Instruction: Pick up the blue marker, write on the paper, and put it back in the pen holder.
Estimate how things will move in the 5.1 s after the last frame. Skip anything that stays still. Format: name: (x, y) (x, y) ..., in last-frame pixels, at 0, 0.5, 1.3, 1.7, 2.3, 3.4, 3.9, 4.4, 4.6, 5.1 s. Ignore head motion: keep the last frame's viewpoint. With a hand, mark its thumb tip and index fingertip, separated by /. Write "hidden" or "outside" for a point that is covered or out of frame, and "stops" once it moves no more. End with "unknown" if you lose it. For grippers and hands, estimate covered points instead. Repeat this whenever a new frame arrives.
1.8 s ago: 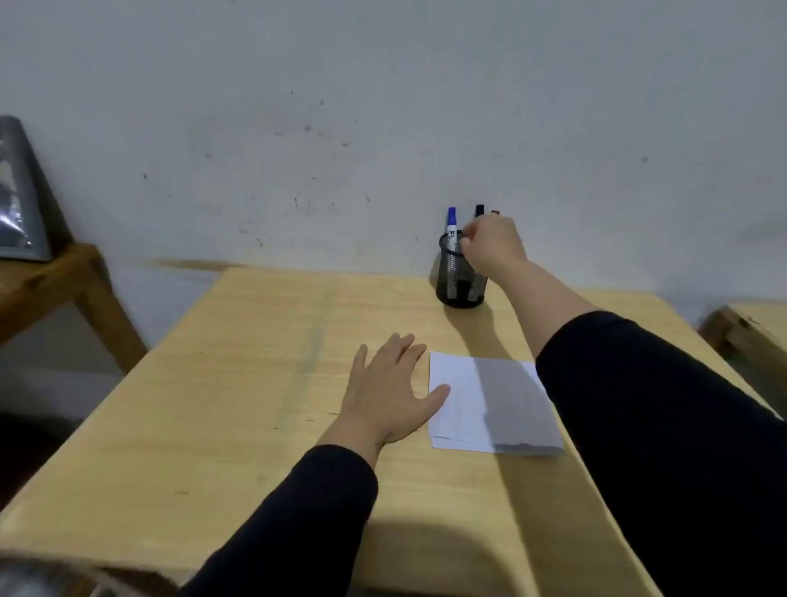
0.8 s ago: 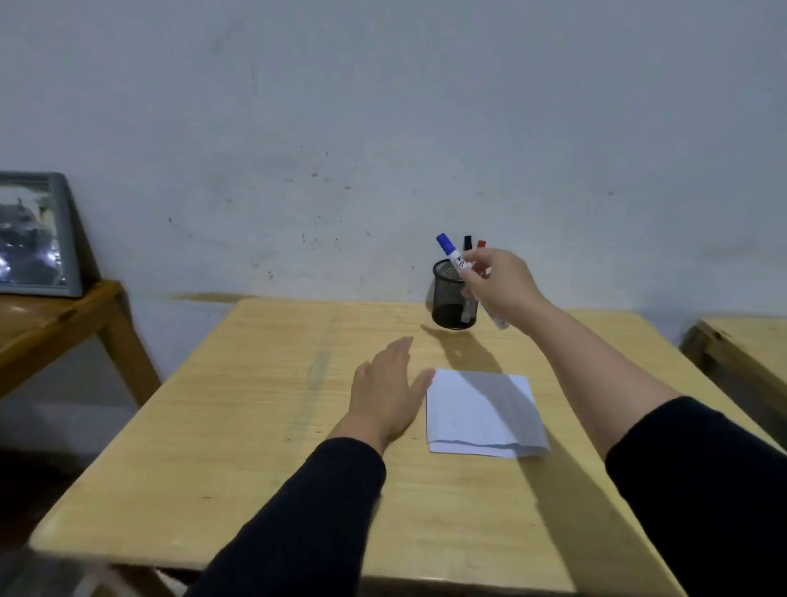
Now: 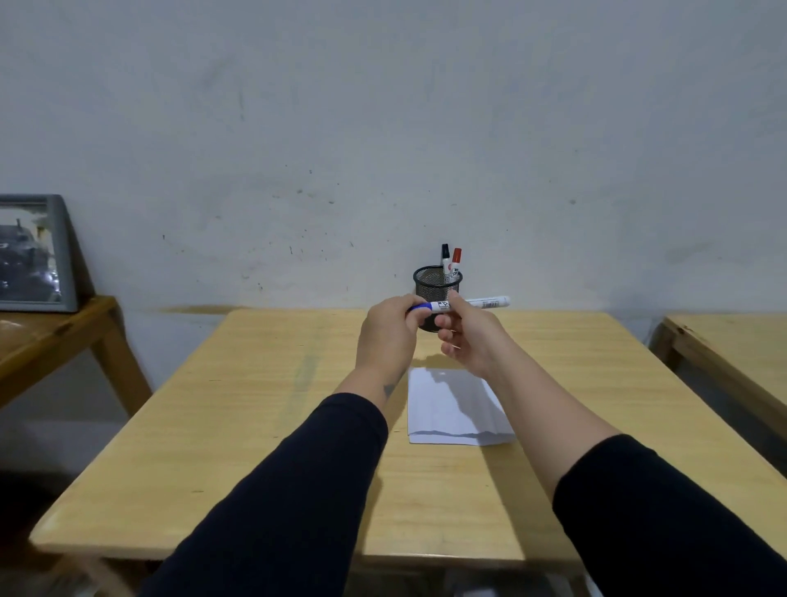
blue marker: (462, 304) (489, 308) (450, 331) (449, 337) (456, 335) (465, 290) (463, 283) (452, 291) (415, 287) (438, 235)
blue marker cap: (421, 306) (389, 347) (398, 377) (398, 377) (398, 377) (392, 290) (407, 290) (400, 296) (371, 285) (428, 212)
left hand: (422, 308)/(432, 311) (391, 351)/(392, 350) (415, 384)/(382, 354) (415, 384)/(383, 353) (416, 384)/(384, 352) (390, 288)/(388, 280) (408, 294)/(412, 284) (400, 301)/(407, 294) (371, 288)/(378, 284) (420, 281)/(393, 261)
right hand: (448, 294)/(438, 314) (474, 309)/(459, 322) (420, 326)/(419, 339) (424, 339)/(424, 354) (429, 337)/(428, 351) (436, 290)/(434, 294) (433, 288)/(435, 283) (425, 296)/(429, 289) (440, 298)/(474, 272) (436, 238)/(436, 233)

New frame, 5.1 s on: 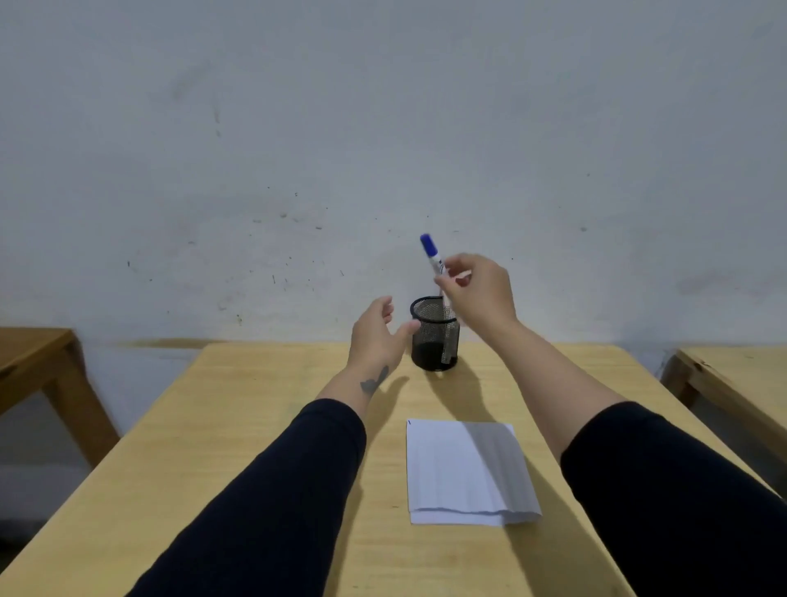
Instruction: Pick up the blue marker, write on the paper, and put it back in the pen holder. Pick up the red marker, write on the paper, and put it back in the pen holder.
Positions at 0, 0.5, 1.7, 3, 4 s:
blue marker: (441, 273) (418, 300) (421, 319) stops
red marker: (450, 327) (450, 327) (448, 265) (473, 345) (478, 375)
blue marker cap: (428, 245) (418, 280) stops
red marker cap: (457, 285) (457, 285) (440, 225) (417, 346) (401, 410)
left hand: (418, 321)/(388, 296) (441, 333)/(424, 313) (413, 285)/(392, 255) (413, 348)/(421, 345) (403, 409)/(407, 394)
right hand: (437, 273)/(437, 266) (424, 309)/(428, 308) (434, 251)/(445, 232) (444, 328)/(436, 339) (449, 360)/(445, 368)

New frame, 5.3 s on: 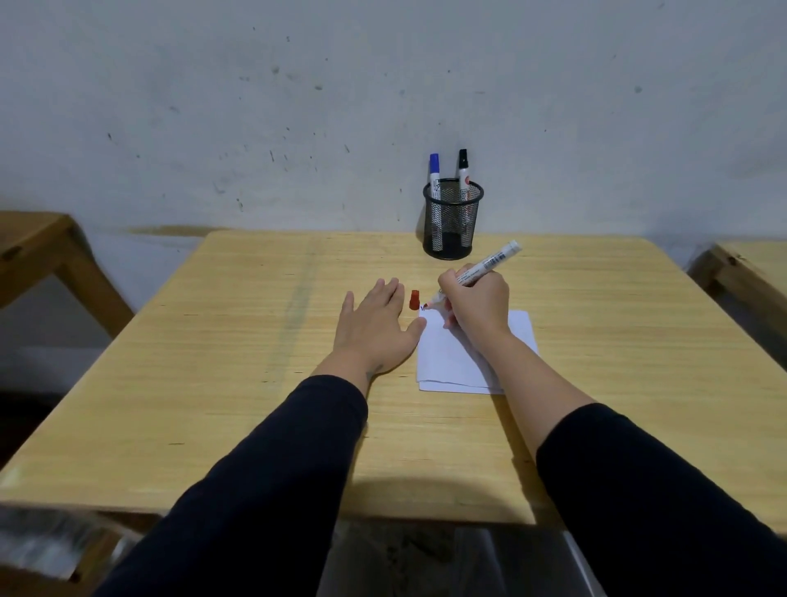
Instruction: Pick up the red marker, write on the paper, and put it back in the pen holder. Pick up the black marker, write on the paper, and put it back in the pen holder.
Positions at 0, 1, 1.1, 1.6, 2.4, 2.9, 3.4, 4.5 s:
red marker: (475, 273) (505, 194) (503, 191) (486, 211) (469, 184) (453, 174) (447, 203) (447, 203)
black marker: (464, 197) (464, 197) (464, 197) (464, 197) (464, 197) (464, 197) (463, 183) (466, 175)
red marker cap: (414, 299) (404, 211) (405, 208) (415, 221) (447, 162) (454, 136) (444, 163) (444, 163)
black marker cap: (464, 159) (464, 159) (464, 159) (464, 159) (464, 159) (464, 159) (463, 155) (438, 164)
left hand: (423, 315)/(400, 279) (401, 215)/(405, 205) (401, 211)/(406, 202) (418, 226)/(424, 221) (434, 201)/(410, 172) (478, 223)/(436, 195) (466, 221)/(434, 195) (429, 157)/(440, 149)
right hand: (449, 274)/(447, 289) (465, 201)/(463, 199) (461, 199)/(462, 196) (445, 219)/(444, 212) (461, 186)/(457, 179) (454, 162)/(451, 151) (466, 159)/(470, 150) (453, 172)/(447, 168)

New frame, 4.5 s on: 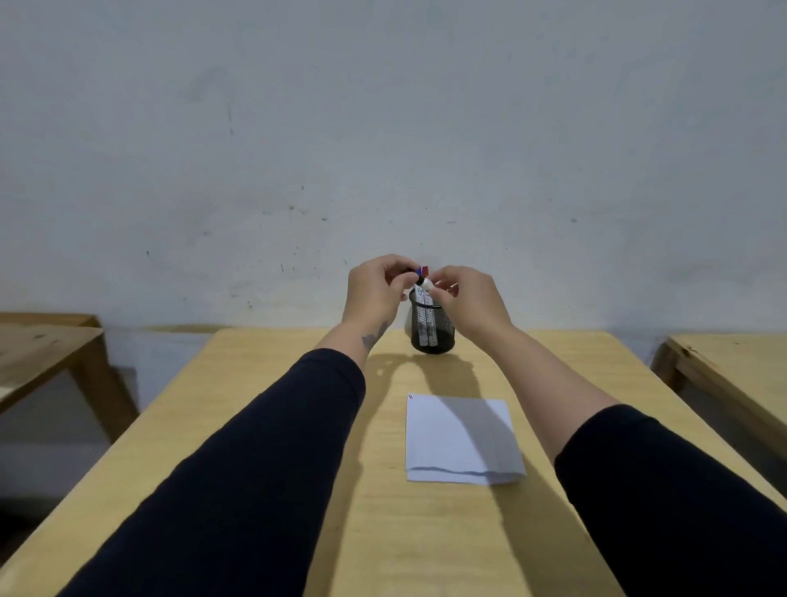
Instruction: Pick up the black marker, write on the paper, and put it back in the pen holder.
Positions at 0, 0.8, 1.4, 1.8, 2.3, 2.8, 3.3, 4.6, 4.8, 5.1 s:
black marker: (437, 293) (453, 349) (468, 336) (457, 353) (458, 369) (448, 373) (463, 364) (466, 325) (465, 337) (464, 343)
black marker cap: (418, 279) (408, 352) (397, 374) (391, 387) (392, 387) (392, 387) (392, 387) (409, 323) (411, 334) (409, 340)
left hand: (410, 275)/(418, 269) (400, 355)/(405, 350) (375, 387)/(386, 389) (397, 385)/(382, 360) (407, 402)/(380, 369) (406, 402)/(381, 368) (408, 401)/(378, 367) (410, 327)/(412, 320) (413, 338)/(415, 331) (412, 345)/(417, 338)
right hand: (430, 286)/(425, 281) (438, 336)/(431, 340) (454, 326)/(451, 331) (430, 353)/(443, 351) (439, 362)/(432, 375) (432, 371)/(429, 394) (445, 354)/(439, 367) (432, 321)/(435, 311) (432, 333)/(439, 323) (429, 339)/(441, 329)

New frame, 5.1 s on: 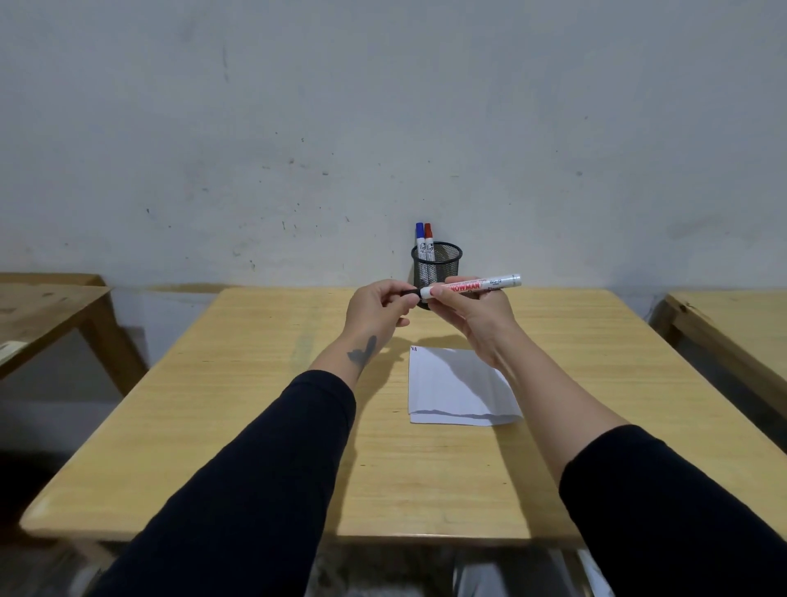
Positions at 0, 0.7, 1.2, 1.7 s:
black marker: (467, 287) (449, 271) (442, 224) (440, 256)
black marker cap: (412, 293) (426, 255) (444, 194) (436, 228)
left hand: (414, 298)/(419, 291) (424, 264)/(417, 249) (458, 276)/(425, 257) (458, 274)/(420, 256)
right hand: (432, 291)/(443, 281) (438, 266)/(434, 258) (441, 208)/(442, 205) (448, 237)/(448, 235)

